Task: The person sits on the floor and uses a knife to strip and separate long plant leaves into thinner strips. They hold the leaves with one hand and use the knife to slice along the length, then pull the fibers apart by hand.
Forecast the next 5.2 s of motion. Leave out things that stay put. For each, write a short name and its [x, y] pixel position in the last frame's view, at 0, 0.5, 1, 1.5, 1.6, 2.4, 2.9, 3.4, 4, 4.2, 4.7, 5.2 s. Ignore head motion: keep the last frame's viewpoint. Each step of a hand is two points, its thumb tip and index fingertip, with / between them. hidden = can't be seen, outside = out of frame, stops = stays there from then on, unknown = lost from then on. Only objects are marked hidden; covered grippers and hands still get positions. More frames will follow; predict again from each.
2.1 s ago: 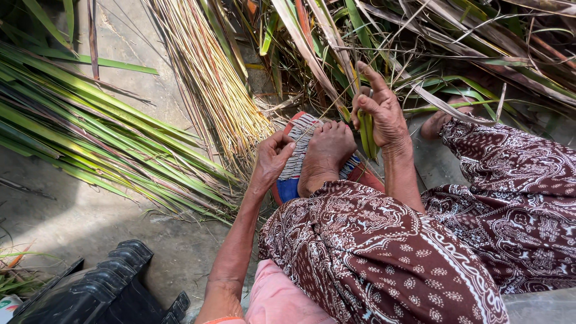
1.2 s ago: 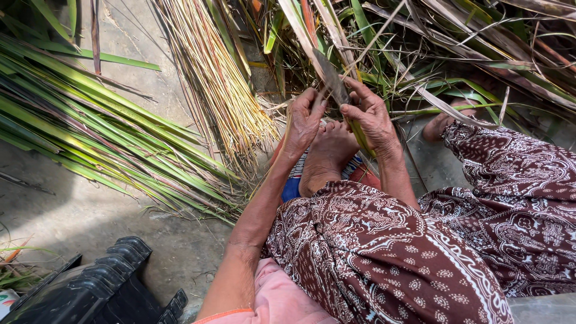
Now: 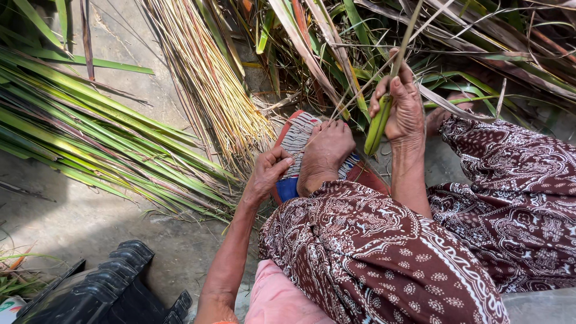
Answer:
knife with yellow-green handle: [390, 90] [338, 110] [375, 97] [336, 113] [341, 109] [338, 109] [354, 98] [366, 68] [375, 26] [413, 16] [428, 91] [350, 106]
thin pale leaf rib: [364, 88] [340, 72] [359, 86] [339, 75] [341, 73] [334, 83] [338, 94] [325, 103] [301, 111] [310, 118] [266, 65] [354, 67]
left hand: [292, 160]/[292, 166] [312, 114]/[314, 118] [304, 149]/[304, 152] [308, 122]/[309, 125] [309, 126]/[310, 131] [292, 151]/[293, 155] [284, 166]/[285, 170] [255, 188]/[256, 193] [237, 214]/[237, 216] [221, 235]/[221, 237] [250, 148]/[249, 153] [338, 93]/[338, 96]
right hand: [392, 79]/[393, 53] [333, 111]/[331, 80] [374, 89]/[377, 59] [329, 119]/[326, 90] [336, 113]/[334, 83] [330, 113]/[331, 82] [346, 99]/[349, 69] [357, 65]/[359, 31] [365, 24]/outside outside [395, 90]/[411, 61] [343, 116]/[344, 81]

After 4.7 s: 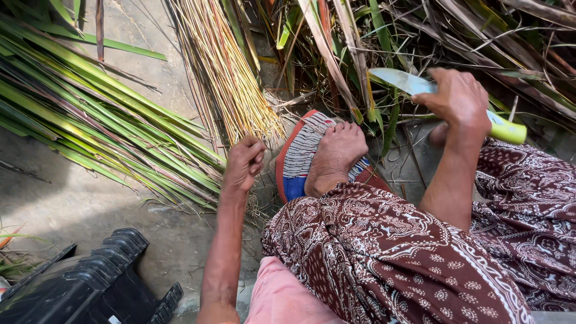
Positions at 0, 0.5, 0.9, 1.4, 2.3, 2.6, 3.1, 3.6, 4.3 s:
knife with yellow-green handle: [445, 101] [370, 109] [362, 109] [373, 100] [406, 96] [403, 94] [375, 103] [385, 97] [370, 105]
thin pale leaf rib: [286, 61] [378, 71] [370, 74] [379, 73] [396, 83] [394, 82] [383, 69] [390, 68] [387, 64]
left hand: [262, 144]/[261, 149] [357, 95]/[358, 99] [358, 97]/[356, 99] [358, 95]/[359, 99] [347, 124]/[344, 130] [341, 121]/[342, 125] [356, 96]/[358, 99] [351, 103]/[353, 107] [348, 102]/[351, 106]
right hand: [413, 97]/[430, 69] [362, 119]/[366, 84] [352, 117]/[355, 85] [366, 104]/[372, 74] [406, 91]/[408, 56] [403, 89]/[408, 57] [365, 111]/[370, 77] [379, 102]/[385, 72] [367, 109]/[369, 76]

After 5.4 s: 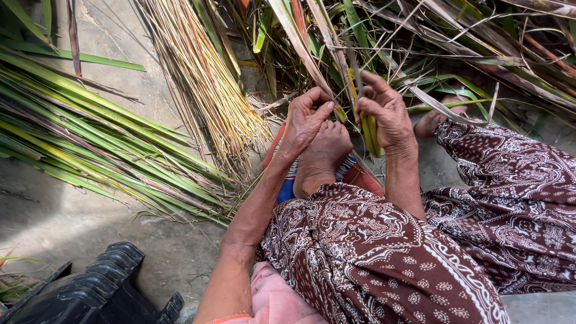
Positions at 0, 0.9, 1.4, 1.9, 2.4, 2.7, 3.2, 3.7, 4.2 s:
knife with yellow-green handle: [363, 99] [342, 105] [348, 106] [378, 91] [401, 86] [399, 86] [363, 104] [378, 100] [394, 100]
thin pale leaf rib: [367, 63] [355, 63] [361, 64] [383, 69] [409, 54] [394, 61] [372, 68] [381, 70] [373, 94]
left hand: [333, 102]/[335, 103] [335, 86]/[340, 86] [337, 93]/[339, 99] [339, 109]/[340, 113] [339, 106]/[336, 114] [362, 83]/[361, 89] [356, 85]/[355, 93] [336, 105]/[334, 115] [301, 136]/[296, 147]
right hand: [358, 102]/[358, 70] [337, 112]/[336, 79] [342, 111]/[342, 73] [378, 87]/[376, 58] [401, 80]/[414, 46] [389, 89]/[392, 63] [355, 111]/[357, 83] [370, 99]/[373, 65] [391, 93]/[391, 58]

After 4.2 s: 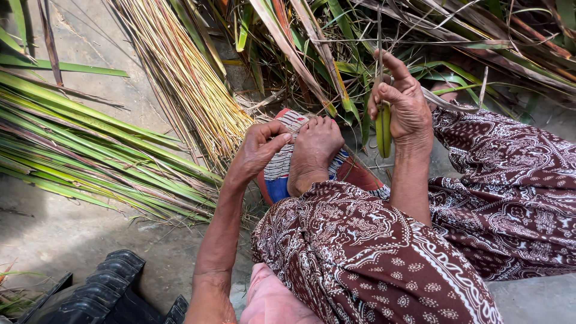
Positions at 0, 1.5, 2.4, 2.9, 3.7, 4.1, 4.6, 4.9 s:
knife with yellow-green handle: [382, 95] [387, 93] [378, 110] [325, 110] [375, 88] [378, 90] [360, 90] [337, 110]
thin pale leaf rib: [360, 90] [125, 149] [262, 145] [276, 108] [349, 69] [365, 67] [358, 61] [345, 73]
left hand: [290, 136]/[285, 148] outside [9, 283]/[30, 260] [142, 208]/[164, 198] [165, 163]/[168, 158] [307, 97]/[311, 85] [324, 87]/[321, 94] [320, 94]/[321, 97]
right hand: [378, 87]/[377, 52] [381, 88]/[387, 54] [383, 112]/[355, 99] [332, 111]/[305, 74] [385, 84]/[369, 51] [389, 88]/[372, 53] [359, 89]/[360, 62] [329, 106]/[331, 87]

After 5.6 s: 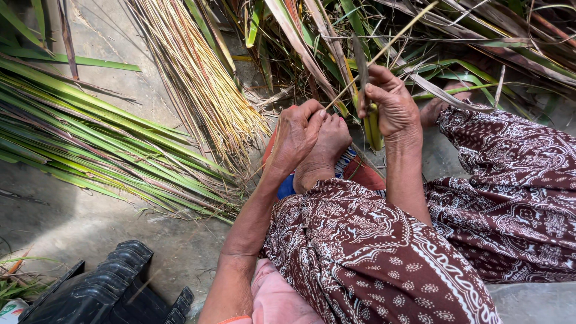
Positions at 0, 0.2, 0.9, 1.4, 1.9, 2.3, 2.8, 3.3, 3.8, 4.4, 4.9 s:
knife with yellow-green handle: [365, 92] [344, 109] [399, 84] [337, 117] [353, 103] [354, 96] [368, 91] [381, 85] [375, 89] [356, 100] [368, 91]
thin pale leaf rib: [347, 88] [347, 79] [317, 117] [337, 92] [351, 83] [353, 78] [356, 77] [361, 80] [351, 84] [356, 73] [351, 80]
left hand: [320, 112]/[327, 115] [323, 105]/[331, 103] [283, 148]/[287, 157] [328, 107]/[330, 111] [329, 110]/[329, 117] [331, 108]/[332, 114] [331, 112]/[333, 122] [327, 118]/[327, 129] [329, 105]/[329, 116] [335, 97]/[339, 101] [332, 101]/[330, 109]
right hand: [363, 89]/[363, 71] [336, 110]/[333, 87] [401, 68]/[401, 51] [330, 114]/[326, 97] [349, 99]/[350, 84] [353, 92]/[355, 77] [366, 80]/[367, 63] [380, 73]/[384, 55] [369, 83]/[371, 62] [352, 93]/[352, 79] [368, 80]/[368, 62]

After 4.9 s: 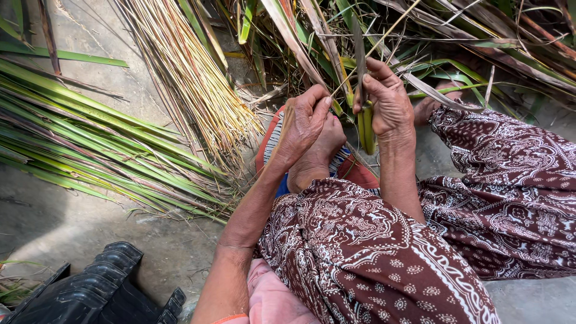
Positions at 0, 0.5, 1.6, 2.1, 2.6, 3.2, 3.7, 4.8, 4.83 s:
knife with yellow-green handle: [363, 90] [367, 91] [349, 104] [347, 107] [352, 106] [349, 103] [362, 95] [366, 94] [370, 90]
thin pale leaf rib: [347, 79] [346, 81] [352, 71] [353, 77] [353, 74] [348, 73] [344, 87] [343, 90] [343, 91]
left hand: [327, 99]/[326, 107] [327, 103]/[327, 111] [335, 91]/[338, 89] [340, 98]/[343, 97] [334, 102]/[335, 102] [327, 102]/[329, 101] [322, 111]/[320, 114] [328, 107]/[328, 112] [326, 108]/[326, 114]
right hand: [363, 79]/[363, 61] [367, 73]/[369, 55] [345, 96]/[342, 82] [346, 98]/[345, 86] [347, 98]/[344, 79] [345, 94]/[343, 77] [360, 85]/[361, 66] [365, 79]/[365, 63] [368, 78]/[369, 62]

